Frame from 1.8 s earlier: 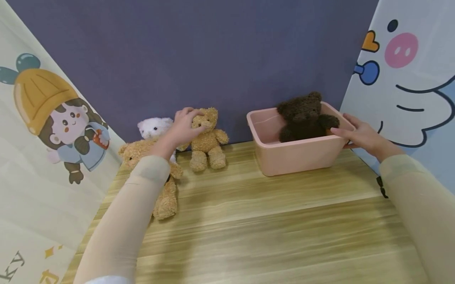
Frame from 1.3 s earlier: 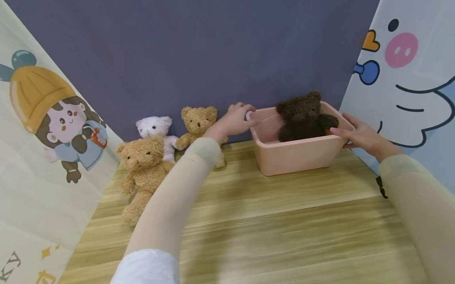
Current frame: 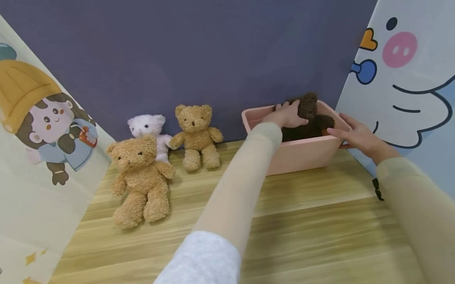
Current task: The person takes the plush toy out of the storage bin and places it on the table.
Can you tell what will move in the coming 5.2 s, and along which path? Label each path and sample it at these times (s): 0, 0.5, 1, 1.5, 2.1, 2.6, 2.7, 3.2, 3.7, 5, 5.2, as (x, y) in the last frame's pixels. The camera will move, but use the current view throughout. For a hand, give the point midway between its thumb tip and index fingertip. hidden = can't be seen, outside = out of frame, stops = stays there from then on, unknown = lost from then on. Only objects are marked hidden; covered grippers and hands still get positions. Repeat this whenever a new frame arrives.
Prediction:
dark brown teddy bear: (304, 126) (306, 130) (309, 130) (304, 128) (297, 117) (296, 105) (295, 103) (286, 97) (258, 120) (192, 145) (189, 145)
left hand: (308, 108) (310, 122) (315, 115) (307, 111) (294, 95) (279, 85) (276, 84) (257, 97) (222, 131) (162, 132) (161, 126)

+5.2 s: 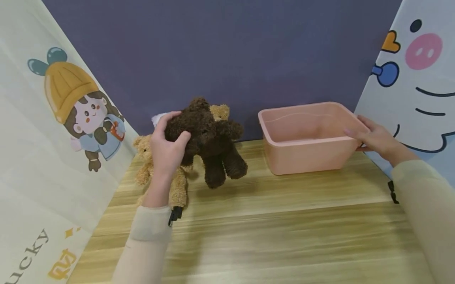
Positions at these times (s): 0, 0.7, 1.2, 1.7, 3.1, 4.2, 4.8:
dark brown teddy bear: (208, 140) (210, 151) (213, 155) (214, 156) (216, 163) stops
left hand: (184, 121) (197, 123) (204, 127) (207, 130) (212, 139) stops

